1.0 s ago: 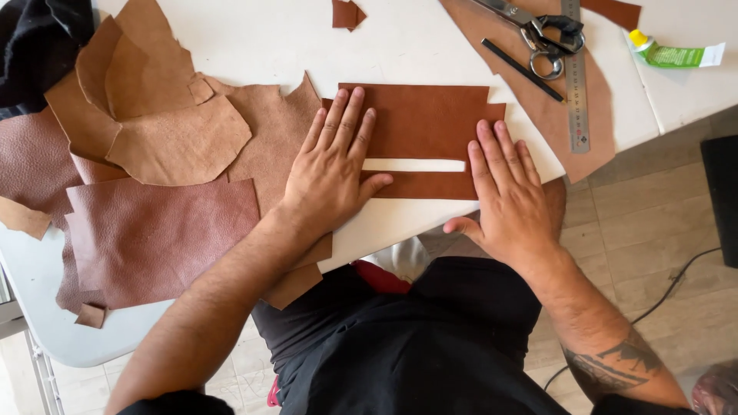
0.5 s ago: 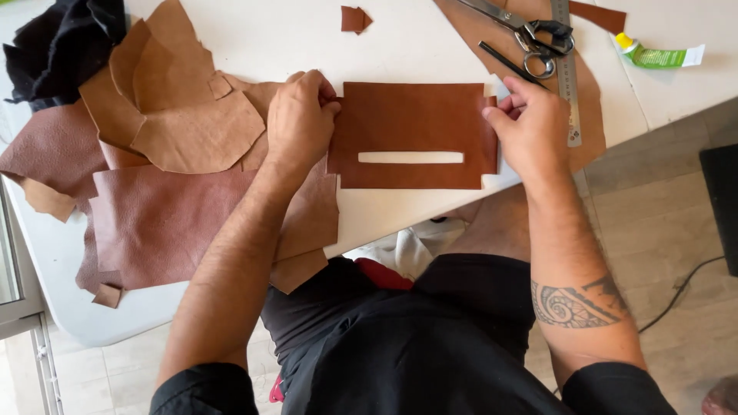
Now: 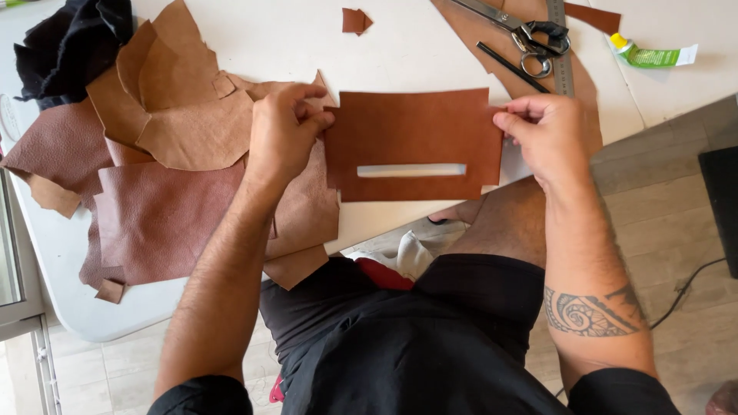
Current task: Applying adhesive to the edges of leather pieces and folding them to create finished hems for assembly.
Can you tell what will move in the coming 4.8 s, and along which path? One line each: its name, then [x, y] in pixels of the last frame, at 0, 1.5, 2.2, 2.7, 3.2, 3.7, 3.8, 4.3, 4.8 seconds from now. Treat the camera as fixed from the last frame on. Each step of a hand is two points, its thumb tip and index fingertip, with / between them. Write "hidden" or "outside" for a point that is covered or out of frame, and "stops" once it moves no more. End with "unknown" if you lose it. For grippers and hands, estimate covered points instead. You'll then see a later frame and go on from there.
brown rectangular leather panel with a slot: [413, 145] [409, 126] [409, 126] [409, 126] [409, 124] [417, 136] stops
left hand: [328, 117]/[323, 96] [308, 149]/[313, 159] [329, 104]/[329, 95] [323, 85]/[295, 114] [331, 123]/[319, 90] [338, 137]/[338, 121] [337, 136]/[343, 114] [364, 122]/[348, 92] [326, 173]/[335, 173]
right hand: [493, 117]/[500, 105] [503, 151]/[508, 150] [477, 94]/[488, 77] [488, 86]/[497, 77] [488, 106]/[494, 94] [511, 123]/[517, 117] [512, 124]/[519, 110] [483, 117]/[514, 95] [540, 166]/[542, 165]

